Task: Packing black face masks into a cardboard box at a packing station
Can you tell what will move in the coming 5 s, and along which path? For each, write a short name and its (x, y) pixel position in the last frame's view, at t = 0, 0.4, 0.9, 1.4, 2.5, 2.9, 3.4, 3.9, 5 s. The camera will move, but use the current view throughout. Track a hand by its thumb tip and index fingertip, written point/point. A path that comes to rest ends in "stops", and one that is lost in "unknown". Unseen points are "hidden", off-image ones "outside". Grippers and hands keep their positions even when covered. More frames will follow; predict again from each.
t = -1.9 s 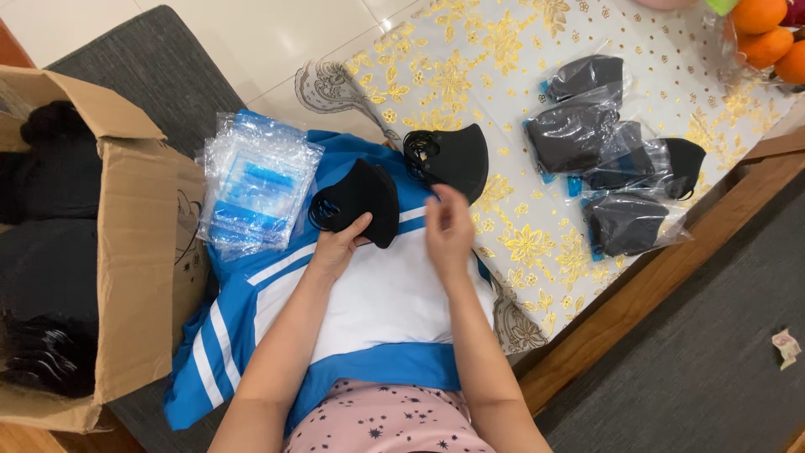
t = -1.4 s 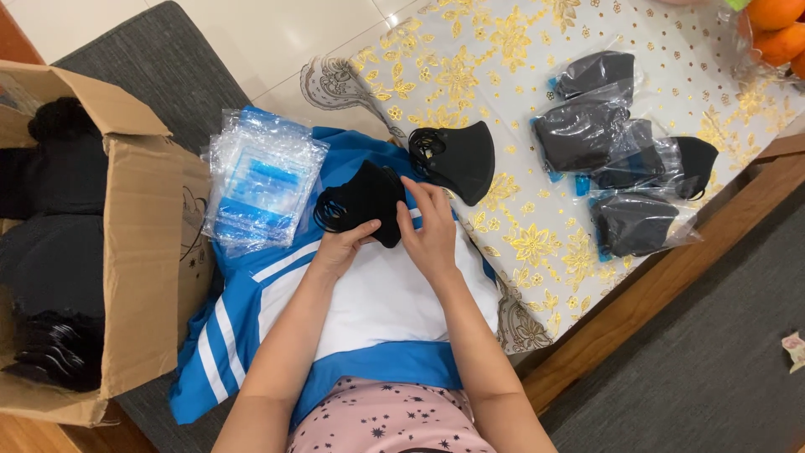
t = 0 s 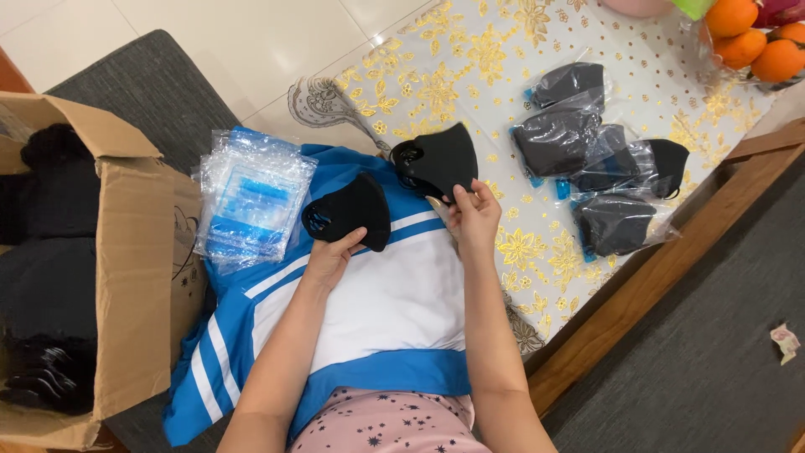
black face mask: hidden hidden hidden hidden (353, 220) (358, 219) (444, 163) stops
right hand: (457, 190)/(460, 185) (461, 192)/(471, 183) (463, 193)/(479, 179) (375, 229)/(397, 200) (376, 216)/(376, 212) (393, 225)/(390, 218) (463, 194)/(463, 190) (464, 195)/(471, 188) (386, 221)/(395, 188)

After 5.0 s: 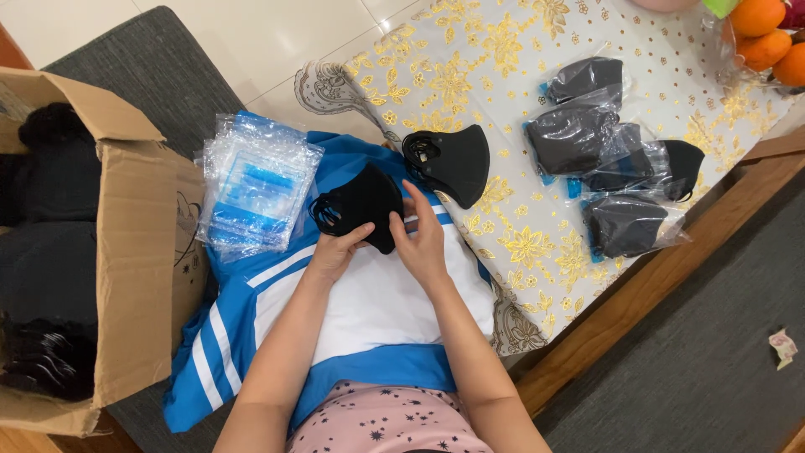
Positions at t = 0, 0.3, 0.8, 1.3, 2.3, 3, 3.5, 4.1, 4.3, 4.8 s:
stack of black face masks: (361, 208) (360, 210) (352, 204) (358, 206) (361, 202) (359, 206) (367, 241) (359, 227) (368, 223) (358, 217)
black face mask: hidden hidden (356, 207) (386, 199) (456, 157) (454, 162) (454, 162) (454, 162) (454, 162) hidden
black face mask: hidden hidden hidden hidden hidden hidden hidden (368, 230) (369, 231) (455, 155)
left hand: (378, 224)/(366, 207) (378, 225)/(368, 208) (373, 217)/(363, 204) (374, 221)/(362, 203) (372, 219)/(361, 201) (374, 216)/(362, 203) (388, 257)/(372, 250) (386, 240)/(370, 236) (391, 238)/(378, 231) (375, 237)/(359, 221)
right hand: (395, 214)/(405, 181) (384, 195)/(380, 167) (383, 215)/(388, 212) (420, 205)/(421, 198) (477, 186)/(485, 179) (413, 221)/(422, 203) (402, 237)/(417, 199) (402, 241)/(405, 230) (408, 241)/(404, 231) (473, 181)/(472, 179)

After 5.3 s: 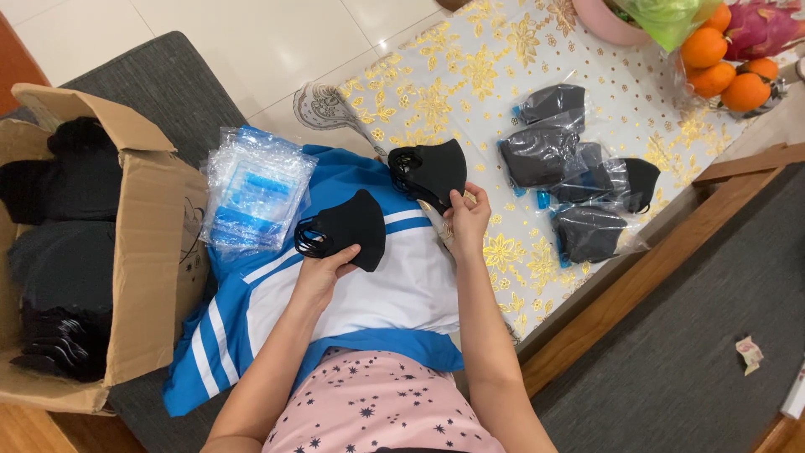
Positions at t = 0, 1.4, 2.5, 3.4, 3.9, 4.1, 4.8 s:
stack of black face masks: (347, 229) (365, 239) (344, 221) (347, 224) (352, 225) (366, 230) (368, 243)
left hand: (363, 245)/(351, 231) (377, 252)/(367, 246) (361, 240)/(351, 229) (363, 244)/(354, 234) (369, 248)/(359, 235) (381, 252)/(372, 239) (383, 252)/(375, 243)
right hand: (453, 193)/(461, 186) (397, 223)/(400, 195) (435, 197)/(435, 195) (451, 195)/(466, 187) (447, 195)/(462, 189) (421, 206)/(424, 185) (393, 218)/(393, 191)

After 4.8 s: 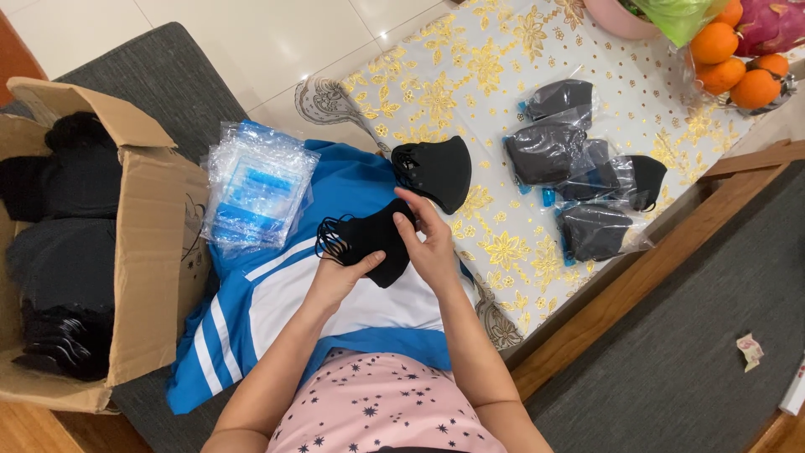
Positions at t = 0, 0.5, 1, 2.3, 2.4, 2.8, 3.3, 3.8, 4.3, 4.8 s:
stack of black face masks: (372, 240) (365, 237) (353, 216) (350, 223) (349, 223) (352, 224) (354, 223) (368, 230) (358, 229) (358, 221)
black face mask: hidden hidden (350, 227) (438, 167) (437, 167) (435, 165) (435, 163) (439, 170) stops
left hand: (388, 249)/(379, 240) (384, 245)/(374, 239) (375, 236)/(363, 226) (369, 239)/(349, 226) (370, 239)/(351, 228) (373, 241)/(356, 231) (372, 237)/(357, 230) (388, 244)/(374, 240) (379, 242)/(369, 239) (376, 242)/(363, 230)
right hand: (399, 215)/(399, 188) (395, 217)/(401, 204) (384, 236)/(380, 227) (455, 189)/(469, 182) (457, 191)/(472, 183) (434, 185)/(447, 157) (435, 184)/(453, 157) (393, 220)/(401, 183) (387, 218)/(390, 212) (390, 224)/(389, 215)

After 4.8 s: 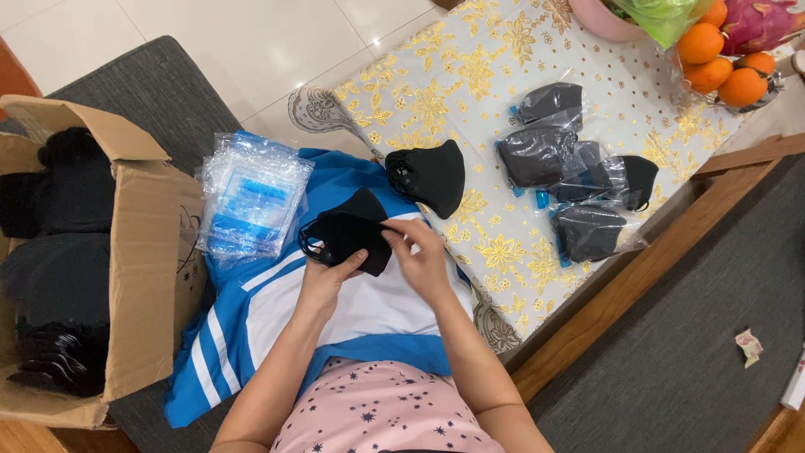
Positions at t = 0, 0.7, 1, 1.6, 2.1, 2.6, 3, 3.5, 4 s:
stack of black face masks: (351, 229) (343, 229) (346, 229) (354, 233) (369, 233) (368, 238) (357, 233) (353, 231) (342, 227)
black face mask: (351, 240) (431, 171) (431, 172) (430, 174) (431, 175) (431, 175) (431, 175) (431, 175) hidden
black face mask: hidden hidden hidden hidden hidden hidden (358, 237) (358, 231) (434, 166)
left hand: (370, 249)/(357, 237) (361, 248)/(345, 231) (364, 248)/(350, 233) (371, 251)/(359, 237) (379, 250)/(372, 246) (378, 251)/(370, 252) (370, 239)/(364, 242) (369, 247)/(357, 244) (361, 242)/(347, 235)
right hand: (383, 231)/(382, 221) (450, 188)/(453, 183) (449, 190)/(459, 183) (451, 193)/(470, 181) (387, 240)/(395, 211) (394, 227)/(394, 199) (385, 235)/(385, 226) (395, 228)/(389, 222) (451, 186)/(454, 180)

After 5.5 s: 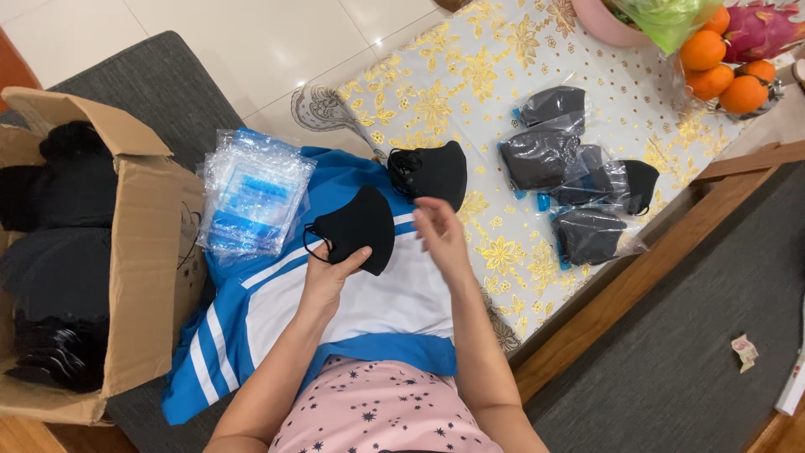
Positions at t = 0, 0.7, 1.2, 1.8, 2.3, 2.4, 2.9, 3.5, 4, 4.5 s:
stack of black face masks: (357, 230) (366, 229) (352, 225) (344, 225) (348, 219) (349, 221) (352, 223) (352, 223) (362, 221) (368, 214)
black face mask: hidden hidden (353, 231) (395, 187) (433, 172) stops
left hand: (375, 248)/(361, 241) (377, 247)/(369, 249) (367, 242)/(360, 245) (356, 249)/(347, 242) (361, 245)/(352, 238) (362, 247)/(355, 240) (366, 249)/(358, 242) (359, 241)/(357, 241) (368, 238)/(362, 237) (341, 238)/(334, 227)
right hand: (414, 211)/(418, 201) (393, 235)/(397, 204) (380, 246)/(379, 228) (418, 199)/(422, 196) (452, 189)/(453, 187) (452, 189)/(454, 187) (451, 192)/(463, 187) (452, 193)/(468, 189) (397, 230)/(393, 223) (392, 217)/(395, 207)

